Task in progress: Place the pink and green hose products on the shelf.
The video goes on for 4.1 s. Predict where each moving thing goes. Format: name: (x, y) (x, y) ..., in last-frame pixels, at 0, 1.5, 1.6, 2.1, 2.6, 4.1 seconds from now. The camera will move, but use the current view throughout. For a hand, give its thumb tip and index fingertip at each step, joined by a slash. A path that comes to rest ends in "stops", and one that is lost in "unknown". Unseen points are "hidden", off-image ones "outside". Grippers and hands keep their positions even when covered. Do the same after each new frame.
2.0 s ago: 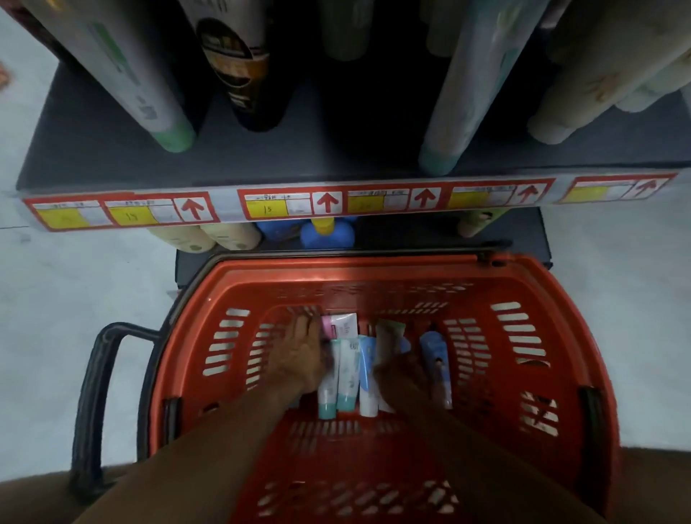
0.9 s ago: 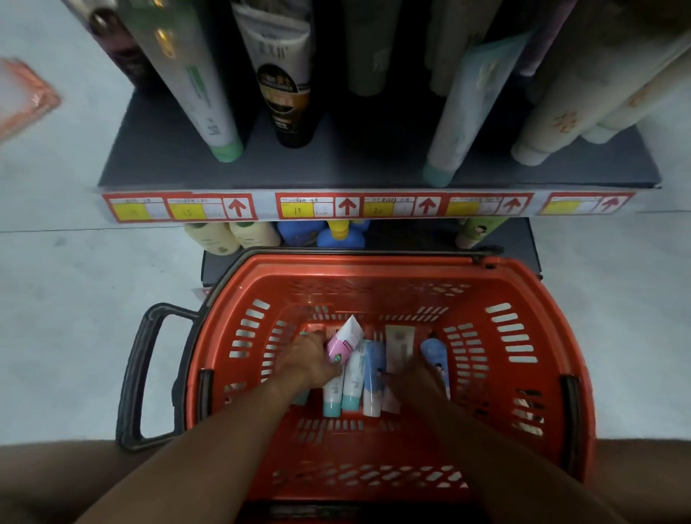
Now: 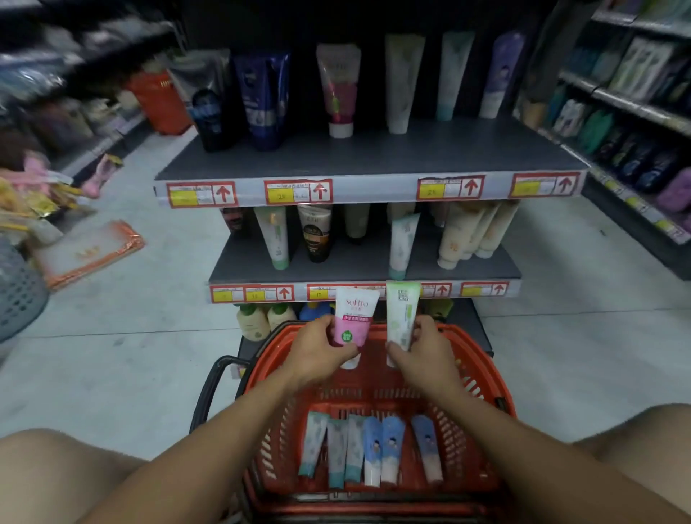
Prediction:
pink and white Softto tube: (353, 322) (345, 108) (342, 109) (344, 108) (342, 97) (342, 96)
green and white tube: (401, 317) (420, 98) (420, 97) (420, 99) (407, 93) (404, 89)
left hand: (356, 348)/(348, 329) (355, 134)/(339, 116) (352, 135)/(337, 117) (352, 140)/(335, 125) (355, 127)/(335, 116) (343, 146)/(324, 127)
right hand: (386, 344)/(405, 328) (403, 132)/(428, 113) (404, 132)/(426, 112) (400, 142)/(419, 145) (384, 131)/(407, 129) (400, 145)/(408, 134)

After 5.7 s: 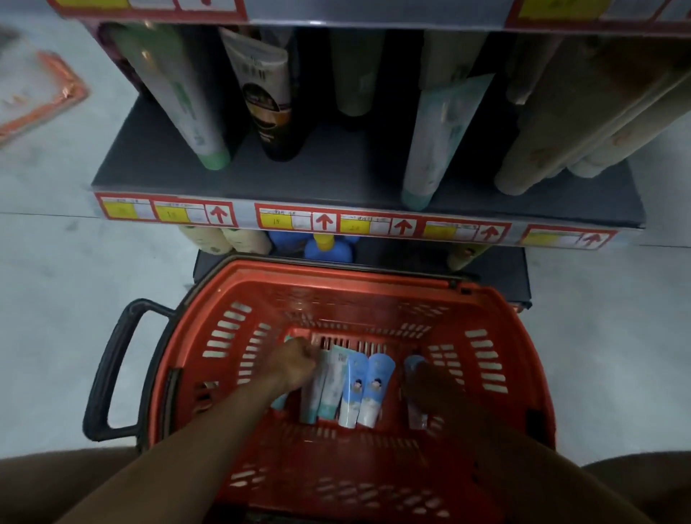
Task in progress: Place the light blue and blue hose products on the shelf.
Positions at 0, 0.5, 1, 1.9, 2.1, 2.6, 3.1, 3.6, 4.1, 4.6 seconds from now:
light blue tube with teal cap: (283, 385) (293, 359) (290, 365) (349, 338) (368, 316) (587, 109) hidden hidden outside outside
blue cartoon tube: (415, 378) (410, 372) (405, 366) (428, 334) (466, 304) outside hidden outside outside outside
left hand: (313, 356)/(315, 363) (301, 393)/(301, 375) (302, 386)/(303, 375) (366, 372)/(339, 329) (393, 351)/(354, 305) (577, 236)/(514, 123) unknown

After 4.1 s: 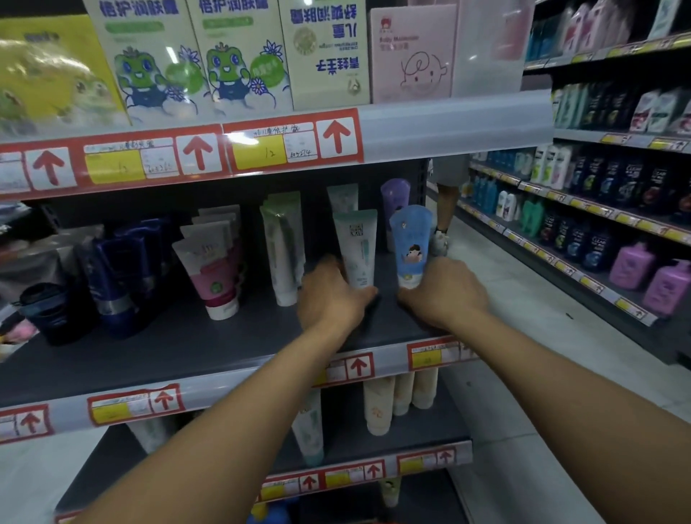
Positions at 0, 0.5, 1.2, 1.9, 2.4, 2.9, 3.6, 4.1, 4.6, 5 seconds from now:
light blue tube with teal cap: (357, 248) (355, 226) (352, 224) stops
blue cartoon tube: (411, 246) (403, 221) stops
left hand: (379, 287)/(342, 269) (373, 262)/(343, 244) (366, 259)/(341, 251) (365, 262)/(333, 251) (372, 283)/(353, 265) (349, 341)/(341, 321) outside/(243, 497) outside outside outside
right hand: (397, 291)/(420, 281) (392, 255)/(413, 248) (391, 256)/(410, 250) (390, 258)/(411, 249) (395, 273)/(409, 255) (381, 307)/(400, 303) (295, 495)/(297, 470) outside outside outside

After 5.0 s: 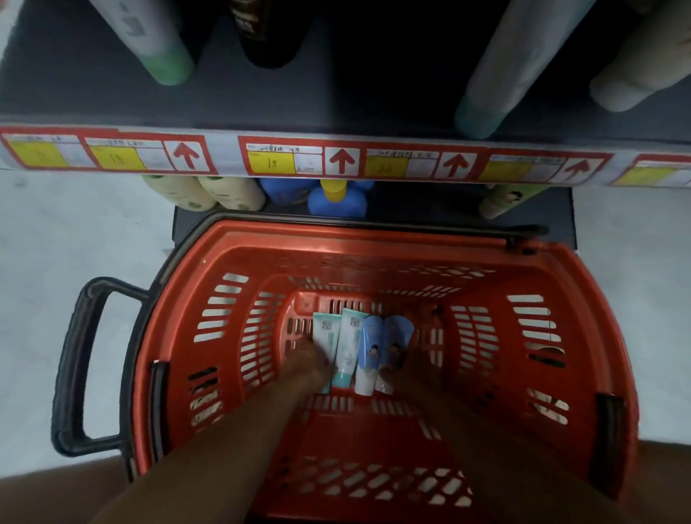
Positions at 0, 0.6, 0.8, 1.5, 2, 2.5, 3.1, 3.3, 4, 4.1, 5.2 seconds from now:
light blue tube with teal cap: (325, 340) (331, 338) (339, 331) (431, 279) hidden hidden hidden hidden hidden hidden hidden
blue cartoon tube: (395, 348) (396, 343) (397, 336) (550, 281) hidden hidden hidden hidden hidden hidden hidden
left hand: (333, 363)/(310, 344) (338, 364)/(319, 349) (350, 363)/(324, 341) (447, 327)/(406, 295) unknown
right hand: (385, 373)/(404, 352) (388, 363)/(404, 345) (392, 366)/(407, 341) (499, 326)/(545, 290) unknown

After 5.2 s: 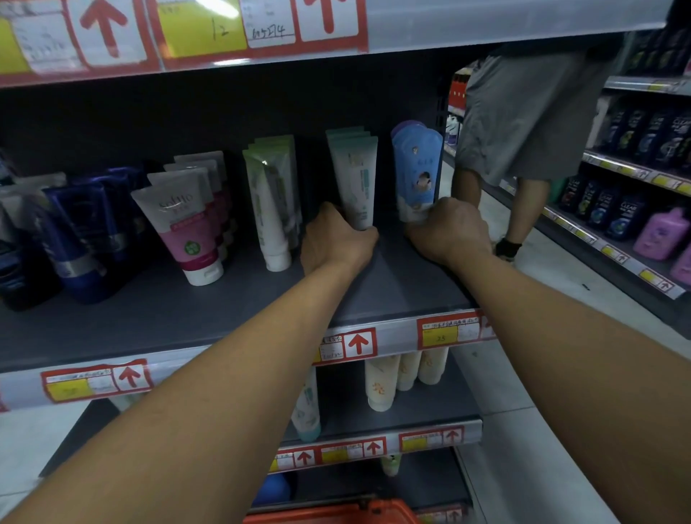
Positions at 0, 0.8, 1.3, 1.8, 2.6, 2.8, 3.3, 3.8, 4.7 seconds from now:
left hand: (375, 226)/(341, 216) (380, 236)/(335, 216) (378, 266)/(344, 229) (292, 347)/(289, 315) outside outside outside outside outside
right hand: (405, 224)/(431, 220) (403, 226)/(431, 217) (403, 254)/(428, 232) (391, 328)/(395, 306) outside outside unknown

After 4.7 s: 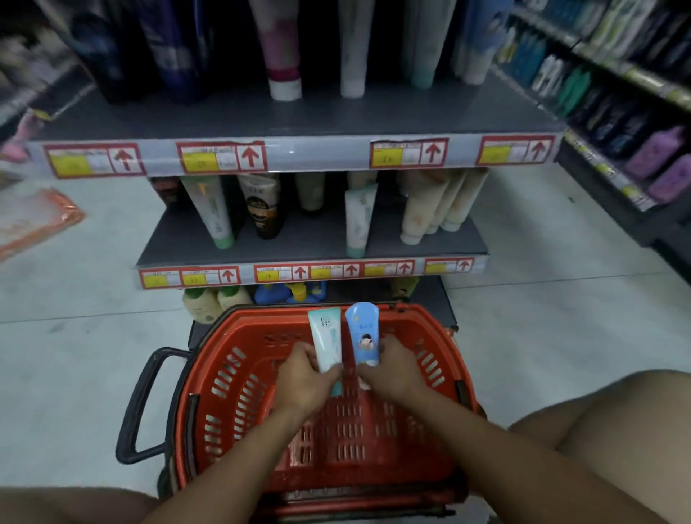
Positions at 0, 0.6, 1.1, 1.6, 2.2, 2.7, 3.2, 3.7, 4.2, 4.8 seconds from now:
light blue tube with teal cap: (327, 344) (386, 197) (482, 18) (464, 24) (461, 19) (457, 21) (447, 20) (447, 21) stops
blue cartoon tube: (365, 338) (449, 189) (564, 22) (540, 39) (529, 29) (512, 22) stops
left hand: (340, 368)/(319, 361) (397, 234)/(366, 222) (474, 81)/(441, 56) (462, 73)/(430, 50) (458, 86)/(428, 60) (456, 87)/(429, 62) (441, 83)/(414, 61) (440, 80)/(416, 60) (443, 97)/(411, 68) (381, 98)/(384, 82)
right hand: (359, 367)/(372, 352) (421, 230)/(442, 211) (513, 85)/(546, 61) (504, 87)/(533, 65) (488, 99)/(508, 106) (477, 82)/(502, 89) (477, 85)/(501, 84) (476, 85)/(500, 85) (481, 83)/(506, 87) (497, 100)/(509, 110)

